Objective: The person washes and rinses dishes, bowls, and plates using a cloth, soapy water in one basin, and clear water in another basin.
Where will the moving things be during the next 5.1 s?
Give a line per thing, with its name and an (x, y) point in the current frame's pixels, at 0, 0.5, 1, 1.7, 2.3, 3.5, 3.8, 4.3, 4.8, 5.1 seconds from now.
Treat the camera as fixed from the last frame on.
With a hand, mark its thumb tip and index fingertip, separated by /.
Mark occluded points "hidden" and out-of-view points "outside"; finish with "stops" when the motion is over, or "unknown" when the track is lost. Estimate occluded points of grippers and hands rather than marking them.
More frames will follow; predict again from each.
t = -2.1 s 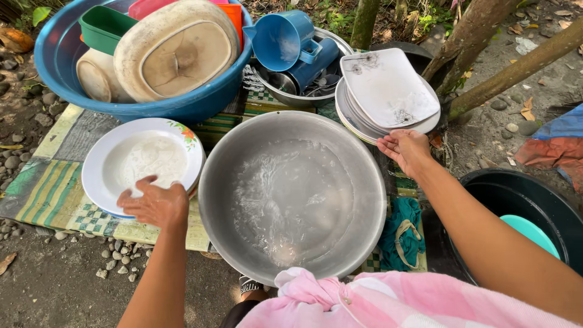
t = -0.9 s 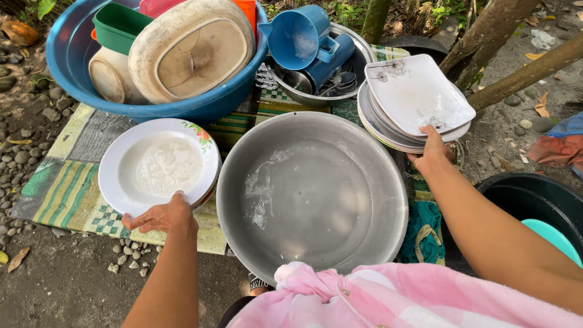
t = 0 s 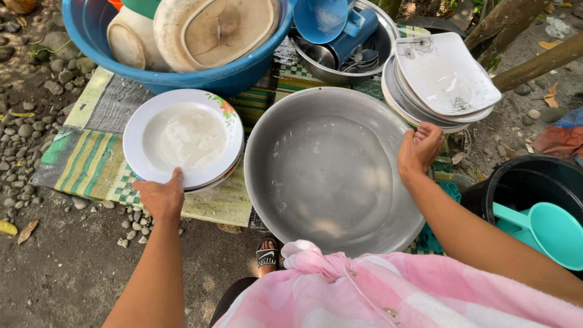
white plate with flower print: (183, 138) (178, 131) (171, 119) (259, 133) (317, 167) (335, 152) (332, 156) (348, 158) (410, 152) (338, 166)
flowered plate with tan stained center: hidden hidden hidden hidden hidden hidden hidden (304, 173) (307, 135) (278, 115)
left hand: (178, 172)/(143, 181) (169, 160)/(165, 161) (160, 142)/(174, 147) (219, 146)/(229, 152) (279, 149)/(281, 168) (280, 148)/(287, 159) (298, 159)/(283, 166) (296, 158)/(285, 160) (284, 129)/(274, 126) (253, 121)/(246, 110)
right hand: (410, 131)/(420, 126) (320, 150)/(308, 142) (222, 104)/(208, 97) (314, 122)/(316, 113) (350, 173)/(357, 156) (304, 188)/(297, 163) (344, 167)/(345, 139) (382, 157)/(404, 150) (446, 158)/(468, 137) (369, 181)/(384, 181)

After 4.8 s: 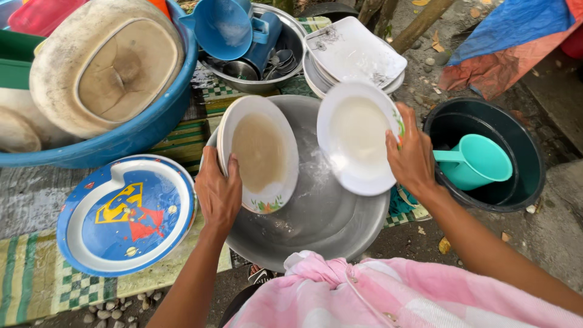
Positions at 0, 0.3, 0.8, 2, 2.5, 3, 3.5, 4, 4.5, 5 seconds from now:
white plate with flower print: (360, 138) (298, 167) (312, 145) (359, 57) (359, 57) (359, 57) hidden hidden hidden hidden
flowered plate with tan stained center: (259, 154) (220, 151) (226, 149) (279, 179) (348, 146) (281, 178) (339, 43) (369, 46) stops
beige plate with green patch: hidden hidden hidden hidden (242, 161) (216, 159) (258, 175) (278, 170) (291, 170) (318, 156)
left hand: (233, 156)/(222, 156) (199, 163)/(186, 154) (197, 158)/(187, 166) (246, 184)/(232, 196) (224, 162)/(211, 167) (201, 169)/(187, 179) (227, 171)/(224, 182) (236, 179)/(238, 189) (262, 190)/(256, 200) (236, 177)/(239, 188)
right hand: (390, 131)/(401, 107) (330, 170)/(342, 165) (349, 117)/(351, 111) (313, 181)/(335, 169) (373, 137)/(384, 118) (309, 162)/(322, 152) (376, 76)/(377, 83) (351, 115)/(344, 119) (322, 180)/(346, 167) (351, 146)/(355, 131)

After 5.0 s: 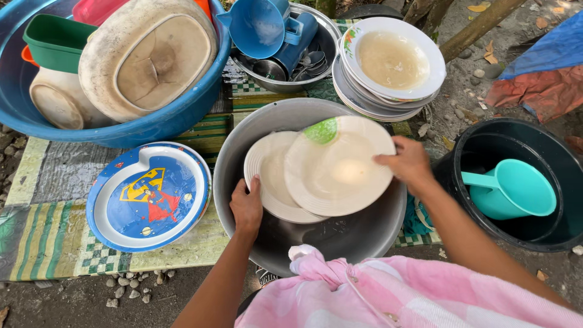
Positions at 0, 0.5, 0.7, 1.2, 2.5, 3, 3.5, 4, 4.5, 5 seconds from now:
beige plate with green patch: (340, 166) (324, 186) (311, 173) (332, 115) (404, 61) (404, 61) (404, 61) (404, 61) (404, 61) hidden
beige plate with green patch: (278, 179) (254, 176) (255, 184) (265, 182) (312, 176) (331, 166) (331, 178) (321, 167) (378, 85) (402, 60)
pale gray deep plate: hidden hidden hidden hidden hidden (271, 176) (243, 139) (222, 154) (288, 169) (313, 175)
left hand: (257, 176)/(258, 187) (245, 153)/(230, 172) (241, 157)/(226, 179) (232, 159)/(239, 168) (266, 178)/(269, 185) (266, 170)/(259, 172) (225, 139)/(216, 160) (200, 151)/(193, 172) (256, 169)/(255, 181) (279, 188)/(281, 198)
right hand: (374, 160)/(381, 145) (359, 192)/(358, 189) (342, 191)/(347, 194) (378, 105)/(384, 106) (341, 186)/(365, 178) (366, 162)/(374, 156) (371, 185)/(371, 187) (358, 149)/(363, 149) (430, 103)/(427, 106) (391, 137)/(385, 136)

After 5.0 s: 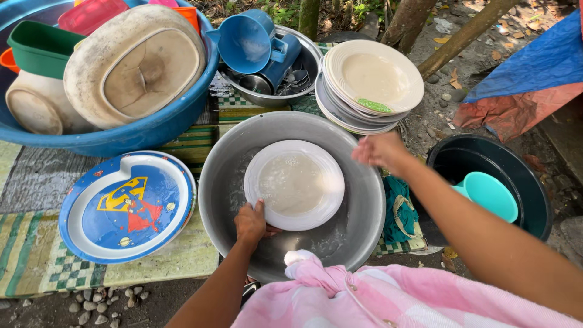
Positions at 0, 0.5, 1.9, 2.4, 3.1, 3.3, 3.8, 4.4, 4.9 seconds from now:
pale gray deep plate: (294, 185) (313, 185) (293, 179) (282, 156) (362, 72) (388, 80) (384, 68) stops
blue Superman plate: (126, 207) (126, 207) (122, 209) (117, 221) (261, 189) (301, 201) (318, 199) (387, 162) (402, 175)
left hand: (261, 199)/(263, 209) (251, 201)/(262, 214) (146, 232)/(139, 232) (137, 222)/(149, 211) (245, 213)/(246, 208) (273, 210)/(275, 208) (276, 207)/(269, 216) (256, 200)/(237, 199) (260, 183)/(249, 195)
right hand: (368, 147)/(362, 147) (349, 169)/(349, 169) (316, 208)/(317, 208) (324, 178)/(307, 188) (387, 112)/(384, 115) (406, 96)/(400, 98) (342, 186)/(355, 170) (401, 151)/(410, 133) (427, 159)/(429, 127)

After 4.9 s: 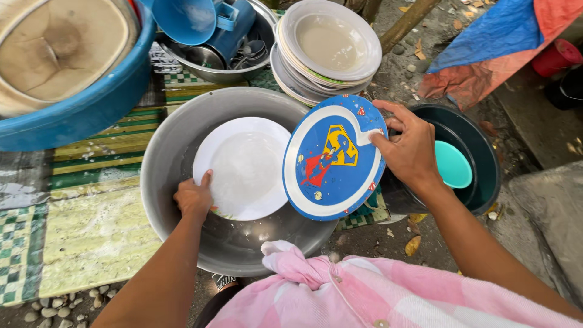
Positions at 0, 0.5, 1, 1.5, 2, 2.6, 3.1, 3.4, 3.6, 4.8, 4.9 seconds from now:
blue Superman plate: (335, 157) (337, 153) (245, 193) (251, 176) (228, 187) (247, 178) (280, 70) (315, 51) (314, 42) (320, 41) (320, 41)
white plate with flower print: (244, 169) (238, 167) (176, 141) (114, 151) (111, 161) (140, 170) (222, 169) (253, 174) (251, 178) (246, 163) (246, 164)
left hand: (211, 172)/(202, 186) (206, 179)/(199, 179) (143, 159)/(128, 158) (82, 180)/(67, 182) (84, 185)/(72, 186) (116, 180)/(92, 192) (188, 183)/(169, 176) (213, 194)/(207, 194) (205, 186)/(202, 194) (215, 184)/(208, 201) (213, 183)/(206, 202)
right hand: (374, 137)/(375, 103) (378, 131)/(380, 100) (294, 203)/(299, 174) (244, 188)/(240, 160) (254, 204)/(242, 179) (306, 164)/(315, 155) (349, 107)/(357, 106) (349, 78)/(345, 78) (347, 82)/(344, 84) (277, 148)/(293, 136) (276, 149)/(290, 136)

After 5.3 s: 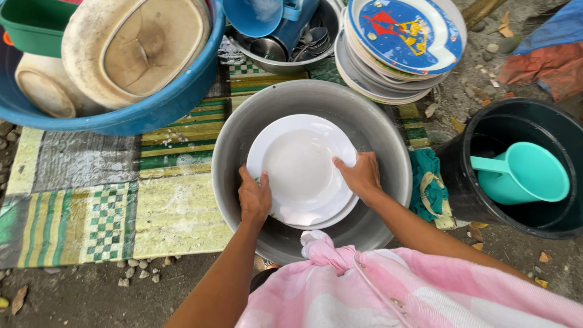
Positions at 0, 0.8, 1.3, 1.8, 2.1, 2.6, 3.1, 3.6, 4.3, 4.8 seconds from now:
white plate with flower print: (302, 169) (324, 129) (376, 39) (404, 17) (438, 2) hidden hidden hidden hidden hidden
white plate with flower print: (321, 219) (300, 182) (263, 118) (284, 80) (346, 39) (409, 9) outside stops
large aluminum basin: (312, 173) (312, 173) (312, 173) (312, 173) (312, 173) (312, 173) (311, 171) (322, 159) stops
left hand: (265, 172)/(249, 167) (264, 172)/(259, 171) (239, 141)/(229, 149) (237, 98)/(228, 101) (275, 58)/(287, 59) (268, 118)/(264, 112) (229, 178)/(201, 158) (175, 174)/(181, 169) (176, 182)/(155, 162) (223, 197)/(221, 180)
right hand: (334, 161)/(347, 160) (355, 104)/(357, 93) (435, 78)/(443, 75) (407, 59)/(398, 72) (403, 60)/(392, 67) (429, 39)/(410, 57) (383, 151)/(389, 109) (340, 150)/(334, 148) (272, 158)/(269, 150) (175, 176)/(160, 176)

